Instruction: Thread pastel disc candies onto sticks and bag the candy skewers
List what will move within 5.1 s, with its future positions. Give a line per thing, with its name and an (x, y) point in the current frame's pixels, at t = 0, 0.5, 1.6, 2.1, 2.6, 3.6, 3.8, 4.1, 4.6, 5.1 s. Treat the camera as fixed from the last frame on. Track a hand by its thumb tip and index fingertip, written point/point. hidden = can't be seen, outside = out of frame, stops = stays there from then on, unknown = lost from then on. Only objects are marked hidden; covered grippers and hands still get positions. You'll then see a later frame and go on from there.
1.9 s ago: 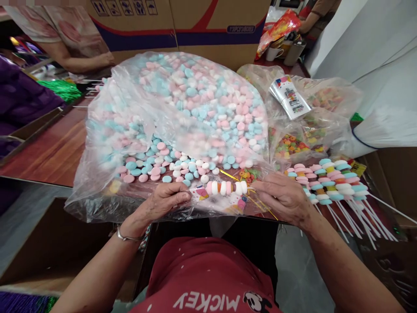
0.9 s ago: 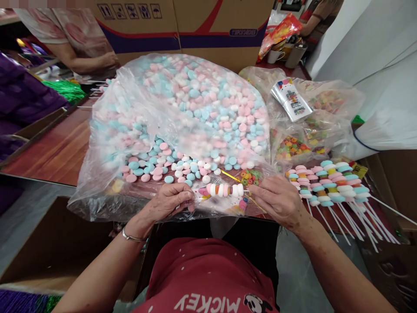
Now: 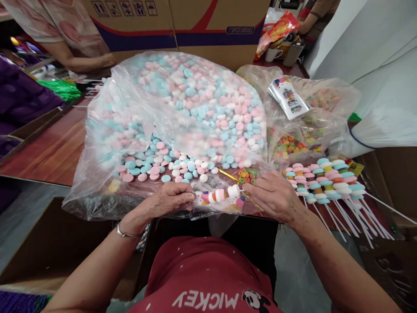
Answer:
pink and white candy skewer: (222, 195) (220, 195) (219, 195) (218, 196) (222, 196) (213, 188) (216, 189) (221, 179) (215, 184) (218, 181)
clear printed candy sleeve: (198, 200) (196, 197) (196, 197) (204, 197) (215, 196) (203, 165) (204, 165) (215, 155) (208, 165) (210, 163)
left hand: (196, 196)/(191, 206) (193, 192)/(189, 199) (193, 195)/(194, 196) unknown
right hand: (249, 191)/(244, 191) (248, 196)/(242, 196) (245, 200)/(240, 204) (244, 196)/(239, 198) (238, 200)/(237, 209) (228, 207)/(221, 209) (225, 207)/(221, 219) (225, 203)/(223, 214) (222, 206)/(224, 219) (227, 194)/(222, 198)

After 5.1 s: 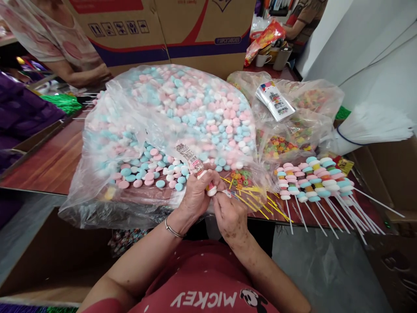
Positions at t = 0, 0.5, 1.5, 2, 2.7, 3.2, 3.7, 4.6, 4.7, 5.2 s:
pink and white candy skewer: (207, 183) (201, 182) (205, 177) (198, 178) (205, 178) (215, 203) (213, 205) (199, 238) (200, 238) (196, 202)
clear printed candy sleeve: (196, 166) (193, 171) (200, 170) (192, 170) (203, 176) (217, 203) (211, 207) (197, 239) (197, 239) (196, 203)
left hand: (215, 169)/(215, 168) (187, 150)/(192, 149) (180, 146)/(197, 152) (192, 144)/(191, 155) (185, 152)/(202, 161) (218, 212)/(221, 207) (225, 185)/(224, 202) (224, 232)/(214, 246) (223, 230)/(218, 239) (204, 192)/(202, 201)
right hand: (217, 196)/(213, 199) (216, 202)/(211, 209) (217, 194)/(217, 204) (217, 204)/(214, 213) (223, 197)/(222, 208) (238, 199)/(247, 212) (222, 193)/(221, 194) (224, 229)/(219, 226) (224, 224)/(223, 226) (234, 181)/(228, 181)

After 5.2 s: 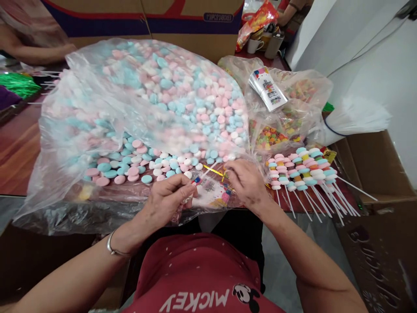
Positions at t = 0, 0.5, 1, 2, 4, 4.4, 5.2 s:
pink and white candy skewer: (188, 197) (177, 198) (192, 200) (192, 212) (126, 248) hidden hidden
clear printed candy sleeve: (187, 198) (175, 200) (191, 203) (189, 213) (126, 248) hidden hidden
left hand: (195, 186)/(193, 196) (188, 181)/(183, 188) (207, 183)/(203, 187) (204, 200)/(207, 202) (142, 231)/(142, 231) (198, 200)/(208, 197) (203, 188)/(204, 195)
right hand: (227, 173)/(221, 173) (224, 172)/(221, 176) (211, 184)/(205, 188) (208, 192)/(207, 196) (213, 219)/(216, 227) (226, 209)/(222, 213) (235, 194)/(227, 193)

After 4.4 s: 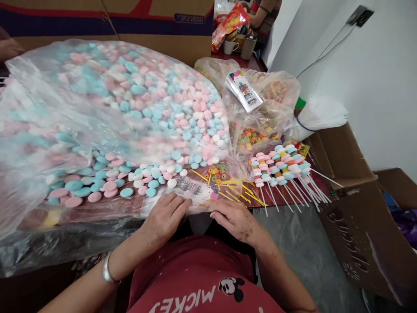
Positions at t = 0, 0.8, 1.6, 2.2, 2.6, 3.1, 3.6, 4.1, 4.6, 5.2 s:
clear printed candy sleeve: (192, 189) (192, 189) (192, 189) (192, 189) (196, 194) (197, 199) (214, 208) (222, 220) (214, 217) (179, 196)
pink, blue and white candy skewer: (263, 167) (263, 167) (263, 167) (263, 167) (263, 167) (263, 167) (263, 167) (263, 167) (263, 167) (251, 166)
left hand: (184, 207)/(194, 202) (188, 194)/(190, 200) (193, 183)/(199, 183) (192, 184)/(202, 184) (195, 185)/(204, 184) (210, 197)/(202, 200) (207, 206)/(203, 213) (207, 207)/(207, 213) (206, 201)/(208, 207) (187, 186)/(188, 193)
right hand: (213, 212)/(209, 216) (220, 196)/(212, 196) (210, 189)/(206, 190) (216, 185)/(211, 187) (213, 184)/(211, 189) (219, 194)/(213, 185) (223, 200)/(219, 202) (224, 205)/(219, 208) (271, 187)/(269, 185) (276, 187)/(271, 177)

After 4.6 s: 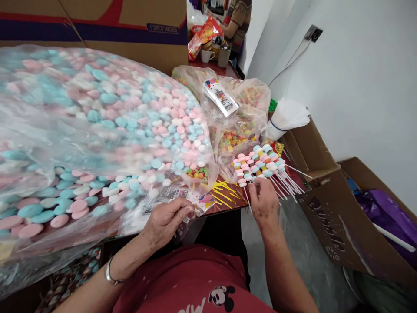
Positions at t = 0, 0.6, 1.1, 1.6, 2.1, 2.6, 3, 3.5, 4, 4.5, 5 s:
clear printed candy sleeve: (193, 221) (157, 204) (126, 216) (129, 213) (131, 212) (136, 215) (138, 217) (140, 223) (138, 234) (146, 251) (152, 249)
pink, blue and white candy skewer: (245, 168) (231, 166) (196, 179) (200, 179) (197, 184) (195, 192) (192, 194) (187, 202) (184, 209) (186, 217) (179, 227)
left hand: (189, 207)/(192, 213) (168, 194)/(170, 201) (154, 197)/(154, 205) (153, 199)/(153, 207) (154, 199)/(151, 208) (157, 200)/(155, 210) (160, 202)/(157, 208) (163, 209)/(163, 212) (177, 224)/(176, 222) (179, 224)/(179, 225) (170, 221)/(167, 234)
right hand: (251, 185)/(250, 183) (255, 184)/(248, 175) (228, 181)/(216, 177) (232, 178)/(222, 174) (228, 179)/(218, 178) (224, 181)/(216, 180) (221, 183)/(214, 183) (215, 188)/(210, 189) (210, 193)/(210, 198) (209, 191)/(212, 200) (199, 200)/(207, 207)

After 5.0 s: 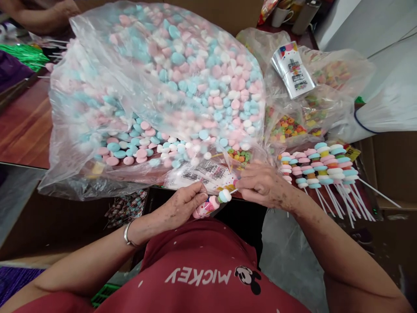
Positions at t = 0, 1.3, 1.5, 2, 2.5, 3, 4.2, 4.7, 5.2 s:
clear printed candy sleeve: (199, 213) (197, 199) (192, 209) (196, 207) (190, 221) (186, 215) (194, 204) (197, 201) (193, 211)
pink, blue and white candy skewer: (214, 203) (214, 187) (213, 197) (208, 201) (206, 205) (203, 206) (204, 201) (202, 199) (201, 205)
left hand: (209, 194)/(203, 204) (206, 200)/(205, 191) (212, 219)/(209, 208) (213, 218)/(209, 203) (218, 225)/(217, 202) (194, 240)/(198, 222) (202, 211)/(204, 200) (200, 204)/(200, 197) (202, 195)/(200, 203)
right hand: (241, 185)/(246, 195) (246, 176)/(252, 189) (240, 181)/(247, 191) (231, 189)/(234, 196) (227, 192)/(234, 202) (232, 185)/(239, 197) (222, 193)/(227, 198) (228, 194)/(233, 204) (224, 192)/(232, 202)

